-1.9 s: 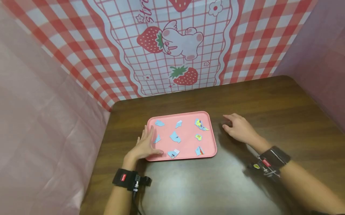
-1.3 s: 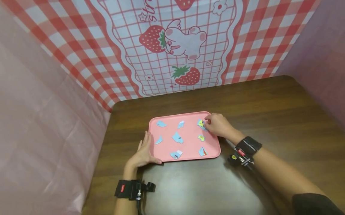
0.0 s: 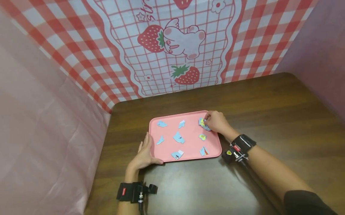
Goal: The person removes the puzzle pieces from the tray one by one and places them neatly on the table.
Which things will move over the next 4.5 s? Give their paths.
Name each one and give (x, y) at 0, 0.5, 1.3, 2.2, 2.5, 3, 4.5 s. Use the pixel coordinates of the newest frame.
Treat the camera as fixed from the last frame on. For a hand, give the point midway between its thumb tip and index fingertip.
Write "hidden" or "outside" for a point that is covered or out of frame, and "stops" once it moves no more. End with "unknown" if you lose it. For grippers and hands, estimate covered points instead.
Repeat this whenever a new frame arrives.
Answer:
blue and yellow puzzle piece: (203, 124) (212, 115) (224, 115) stops
small yellow puzzle piece: (203, 137) (203, 137) (203, 137) (203, 137) (203, 137) (202, 137) (218, 118)
right hand: (208, 120) (216, 112) (228, 110) (219, 116) (206, 130) (205, 137) (222, 115)

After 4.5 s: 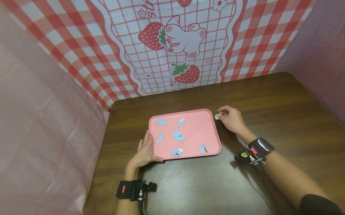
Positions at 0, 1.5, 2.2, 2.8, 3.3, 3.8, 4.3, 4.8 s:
small yellow puzzle piece: (218, 116) (236, 111) stops
blue puzzle piece with red stripe: (204, 149) (204, 149) (204, 149) (204, 149) (202, 148) (203, 145) (214, 128) (237, 113)
right hand: (222, 114) (242, 108) (215, 128) (206, 147) (206, 147) (206, 143) (218, 125) (241, 111)

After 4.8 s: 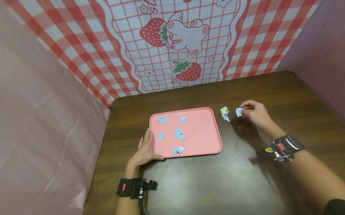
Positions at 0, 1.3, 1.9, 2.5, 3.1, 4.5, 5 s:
blue puzzle piece with red stripe: (239, 112) (255, 108) stops
blue puzzle piece with white corner: (178, 150) (178, 150) (178, 150) (178, 150) (178, 150) (194, 136) (221, 121)
right hand: (243, 109) (257, 104) (258, 103) (213, 123) (184, 148) (196, 132) (222, 116)

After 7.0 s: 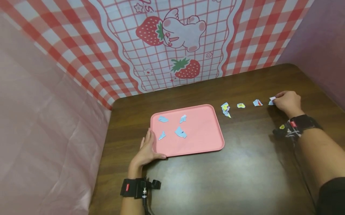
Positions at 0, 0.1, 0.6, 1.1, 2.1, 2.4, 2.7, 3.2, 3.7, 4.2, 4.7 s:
small blue puzzle piece with pale tip: (183, 118) (183, 118) (183, 118) (183, 118) (189, 123) (197, 123) (213, 122) (231, 124) (230, 127) stops
right hand: (278, 98) (278, 98) (257, 93) (201, 112) (194, 122) (200, 121) (216, 120) (232, 122) (232, 123) (215, 124) (186, 130)

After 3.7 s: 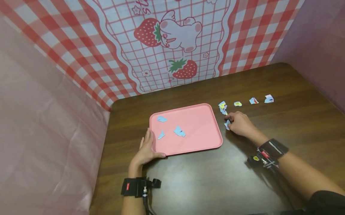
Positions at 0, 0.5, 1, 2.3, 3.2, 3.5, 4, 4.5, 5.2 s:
large blue puzzle piece: (180, 131) (180, 131) (180, 131) (212, 124) (245, 119) stops
right hand: (229, 121) (213, 122) (184, 129) (217, 120) (249, 114) (249, 114) (247, 111) (208, 113) (167, 134)

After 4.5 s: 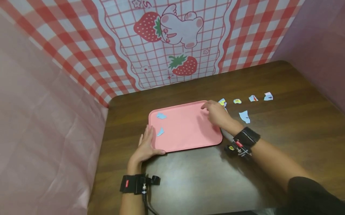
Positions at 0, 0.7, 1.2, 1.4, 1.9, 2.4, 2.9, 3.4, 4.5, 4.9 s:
narrow blue puzzle piece: (161, 132) (161, 133) (169, 133) (179, 127) (224, 114) (253, 111) (258, 113) (258, 114) (260, 117) (260, 117)
right hand: (208, 111) (166, 131) (174, 131) (180, 127) (225, 114) (254, 109) (260, 111) (258, 109) (175, 120) (162, 119)

